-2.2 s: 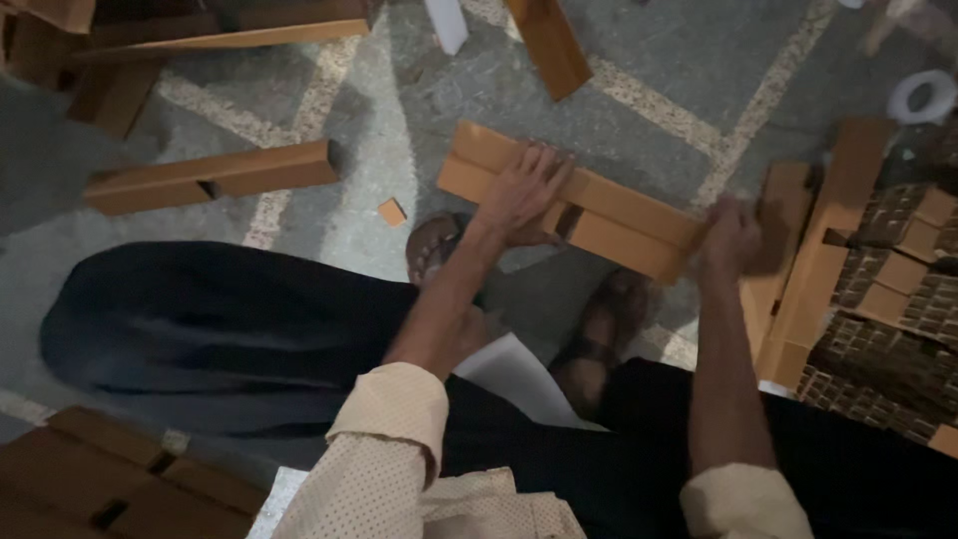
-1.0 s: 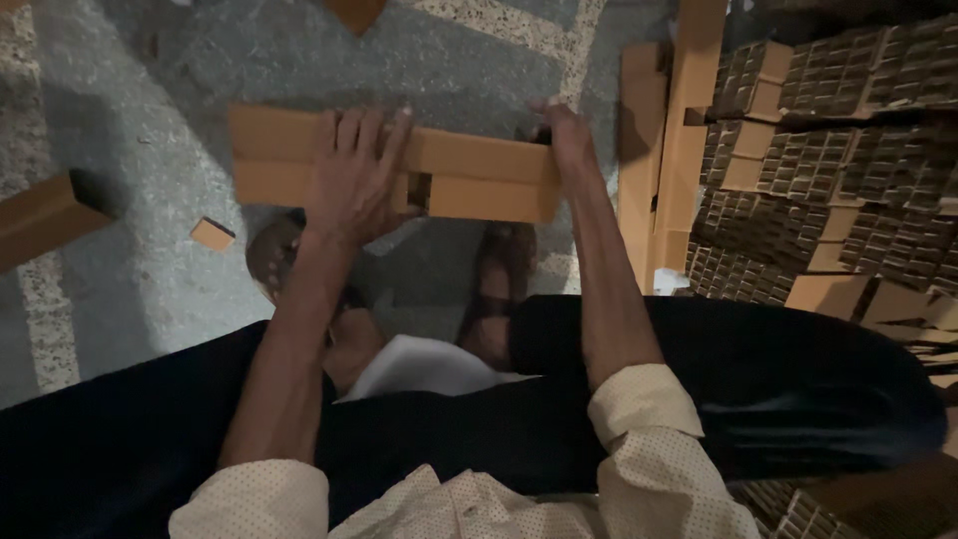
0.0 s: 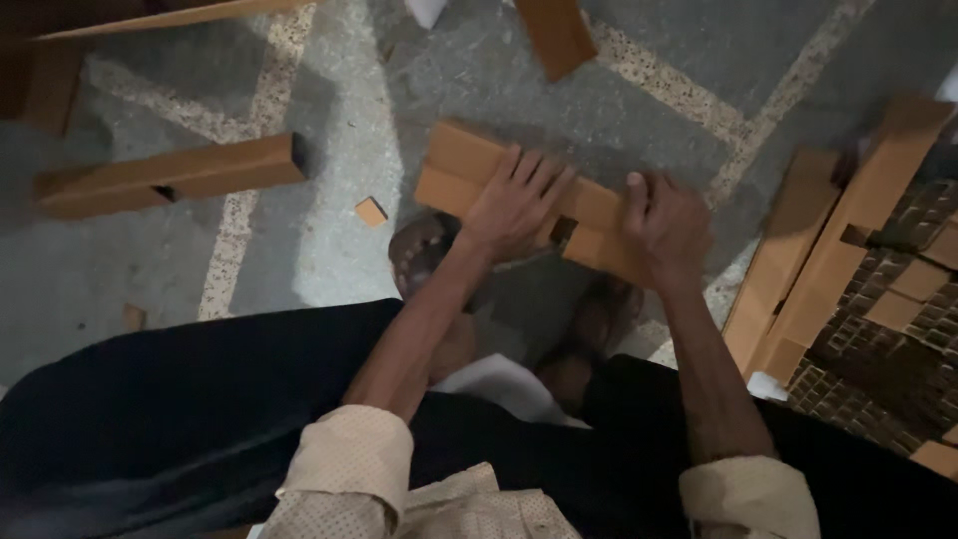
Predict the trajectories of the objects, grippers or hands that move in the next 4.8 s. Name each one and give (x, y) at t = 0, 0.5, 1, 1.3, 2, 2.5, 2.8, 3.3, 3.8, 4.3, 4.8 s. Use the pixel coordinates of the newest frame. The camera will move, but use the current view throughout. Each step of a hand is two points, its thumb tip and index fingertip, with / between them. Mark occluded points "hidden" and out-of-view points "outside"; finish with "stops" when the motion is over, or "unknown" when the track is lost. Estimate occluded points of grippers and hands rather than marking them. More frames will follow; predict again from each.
bundle of folded notched cardboard strips: (545, 205) (533, 205) (537, 213) (533, 214) (540, 210) (540, 206) (538, 207) (550, 207) (556, 204) (564, 200) (566, 200)
left hand: (550, 235)/(563, 170) (534, 241)/(547, 170) (521, 210)/(550, 167) (532, 237)/(545, 173) (545, 247)/(554, 171) (537, 246)/(550, 167) (540, 244)/(549, 166) (550, 241)/(557, 168) (544, 203)/(561, 160) (554, 228)/(569, 156) (620, 113)/(613, 61)
right hand: (634, 178)/(639, 180) (620, 172)/(625, 180) (578, 167)/(586, 183) (583, 166)/(584, 177) (654, 187)/(652, 196) (689, 192)/(673, 204) (697, 186)/(674, 196) (596, 166)/(600, 173) (578, 151)/(577, 179) (588, 142)/(590, 164) (586, 152)/(602, 164)

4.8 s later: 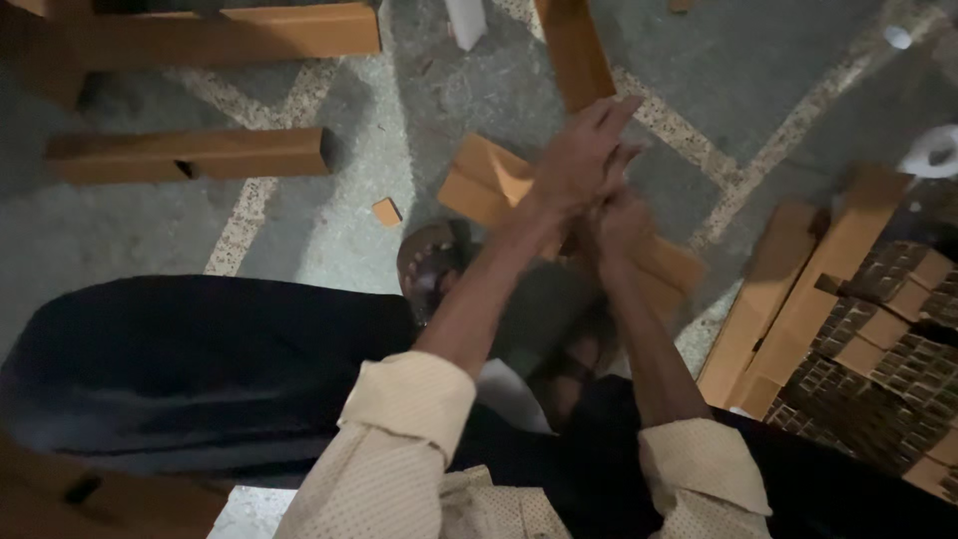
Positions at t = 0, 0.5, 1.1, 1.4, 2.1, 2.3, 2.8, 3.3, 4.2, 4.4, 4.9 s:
bundle of folded notched cardboard strips: (569, 225) (574, 222) (579, 227) (578, 227) (571, 219) (574, 220) (572, 218) (560, 226) (568, 233) (546, 220) (563, 224)
left hand: (636, 149)/(635, 101) (621, 146)/(617, 98) (573, 111)/(540, 67) (554, 105)/(518, 60) (472, 80)/(463, 100) (454, 78)/(458, 110) (454, 90)/(454, 107) (458, 94)/(457, 106) (625, 174)/(629, 142) (575, 145)/(573, 112) (611, 154)/(608, 130)
right hand: (594, 182)/(606, 196) (602, 179)/(612, 190) (611, 173)/(608, 191) (609, 171)/(611, 188) (605, 170)/(605, 194) (606, 171)/(604, 189) (589, 150)/(580, 176) (535, 152)/(555, 138) (619, 200)/(621, 197) (642, 217)/(646, 216) (619, 205)/(615, 220)

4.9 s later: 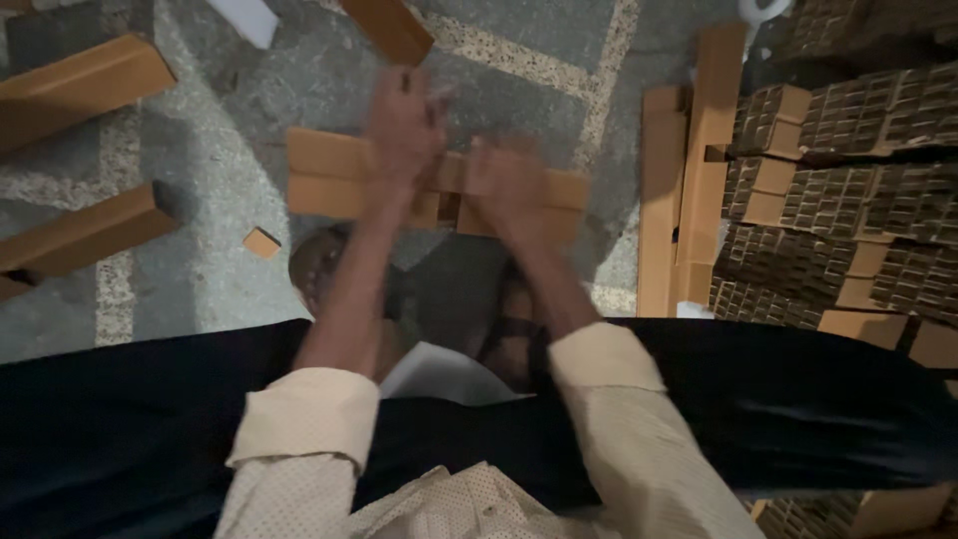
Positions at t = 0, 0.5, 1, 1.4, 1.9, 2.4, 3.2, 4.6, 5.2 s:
bundle of folded notched cardboard strips: (437, 186) (436, 190) (429, 189) (432, 189) (436, 190) (435, 182) (411, 161) (417, 192) (417, 192)
folded notched cardboard strip: (388, 25) (388, 25) (388, 25) (388, 25) (388, 25) (388, 25) outside outside (463, 13)
left hand: (440, 98)/(427, 77) (314, 84)/(304, 68) (282, 74)/(283, 95) (252, 66)/(277, 107) (240, 73)/(280, 114) (242, 65)/(276, 107) (261, 54)/(272, 85) (413, 80)/(418, 80) (476, 153)/(471, 148)
right hand: (478, 146)/(486, 163) (534, 144)/(536, 154) (571, 149)/(567, 157) (599, 148)/(572, 161) (612, 151)/(570, 163) (601, 152)/(588, 154) (391, 63)/(422, 1) (438, 151)/(440, 138) (488, 129)/(496, 89)

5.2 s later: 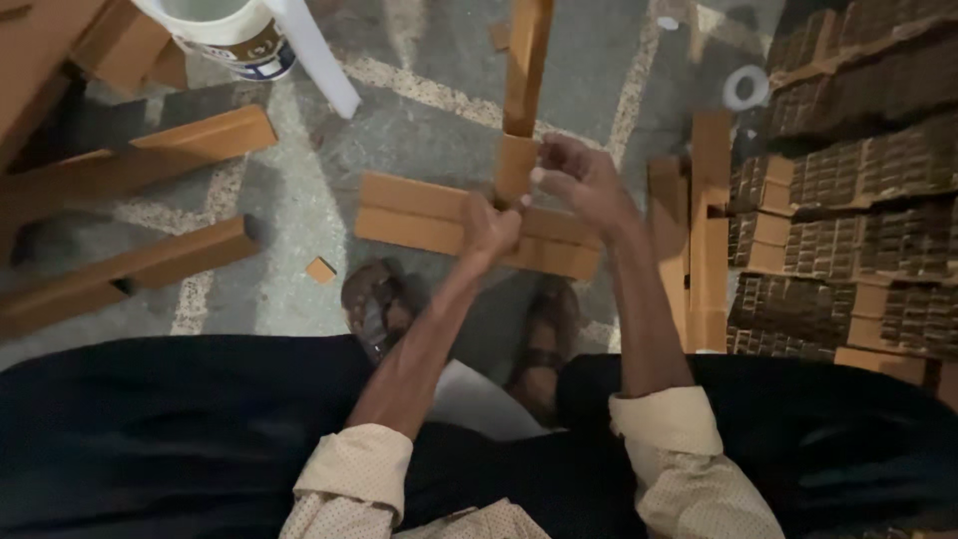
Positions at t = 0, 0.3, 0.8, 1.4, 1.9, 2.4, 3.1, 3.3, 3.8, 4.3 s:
folded notched cardboard strip: (521, 90) (538, 101) (497, 133) (500, 138) (481, 134) (476, 140) (471, 171) (462, 171) (456, 163) (422, 148)
left hand: (523, 199)/(517, 197) (531, 204)/(525, 207) (459, 126)/(488, 90) (481, 125)/(490, 92) (486, 108)/(486, 87) (453, 92)/(456, 78) (432, 86)/(429, 89) (428, 92)/(423, 91) (388, 70)/(386, 71) (239, 83)/(268, 74)
right hand: (539, 174)/(542, 147) (523, 177)/(530, 169) (518, 216)/(521, 193) (499, 190)/(508, 129) (505, 175)/(503, 144) (502, 168)/(499, 156) (456, 165)/(463, 145) (449, 164)/(457, 153) (467, 184)/(476, 174) (627, 158)/(615, 166)

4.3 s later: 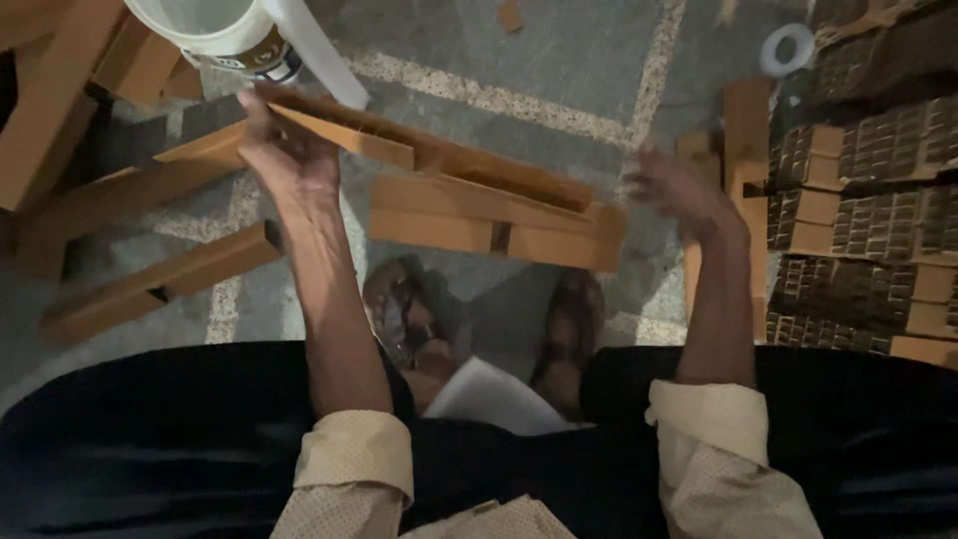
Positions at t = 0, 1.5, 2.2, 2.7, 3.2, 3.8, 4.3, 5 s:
bundle of folded notched cardboard strips: (497, 226) (497, 226) (506, 109) (523, 118) (519, 113) (518, 115) (506, 115) (515, 116)
folded notched cardboard strip: (422, 153) (486, 256) (526, 145) (531, 151) (524, 150) (519, 155) (514, 153) (525, 149)
left hand: (238, 101)/(267, 89) (508, 81)/(486, 31) (471, 219)/(474, 100) (482, 198)/(501, 102) (484, 188)/(489, 108) (480, 181)/(491, 102) (478, 190)/(487, 113) (537, 184)/(495, 100)
right hand: (636, 151)/(627, 158) (490, 257)/(499, 248) (530, 155)/(520, 153) (534, 158)/(521, 155) (653, 120)/(683, 128) (650, 75)/(626, 77) (609, 69)/(621, 41) (593, 96)/(600, 93)

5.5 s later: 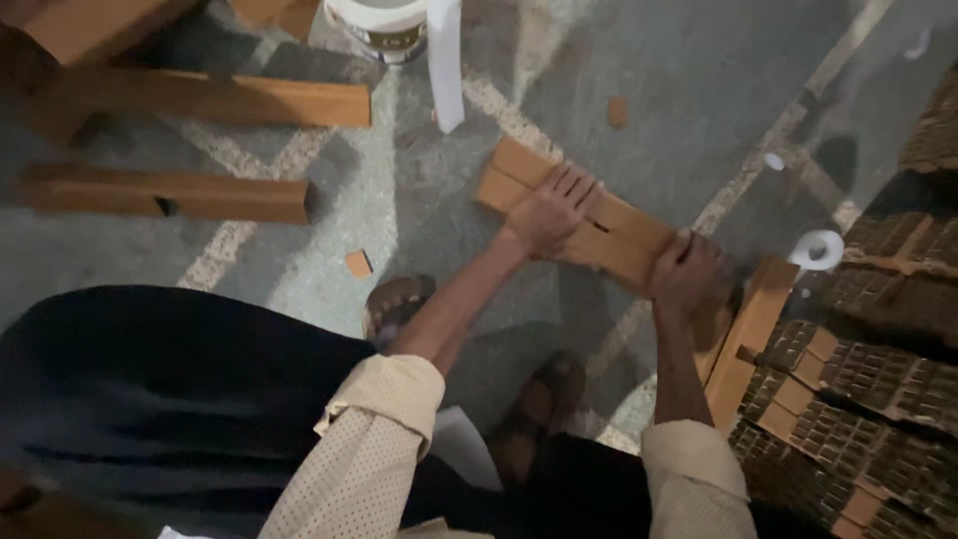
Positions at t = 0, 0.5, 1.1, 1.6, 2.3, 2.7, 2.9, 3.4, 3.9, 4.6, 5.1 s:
left hand: (589, 267)/(591, 184) (502, 183)/(487, 182) (502, 185)/(497, 192) (596, 243)/(592, 187) (606, 202)/(595, 192) (605, 205)/(594, 196) (604, 206)/(593, 200) (600, 197)/(589, 192) stops
right hand: (684, 231)/(689, 230) (683, 294)/(681, 282) (652, 292)/(677, 281) (647, 252)/(684, 233) (656, 239)/(660, 231) (620, 219)/(628, 211) (620, 220)/(622, 214) (697, 240)/(728, 228) (686, 252)/(718, 242) (705, 256)/(742, 252) (648, 228)/(681, 205)

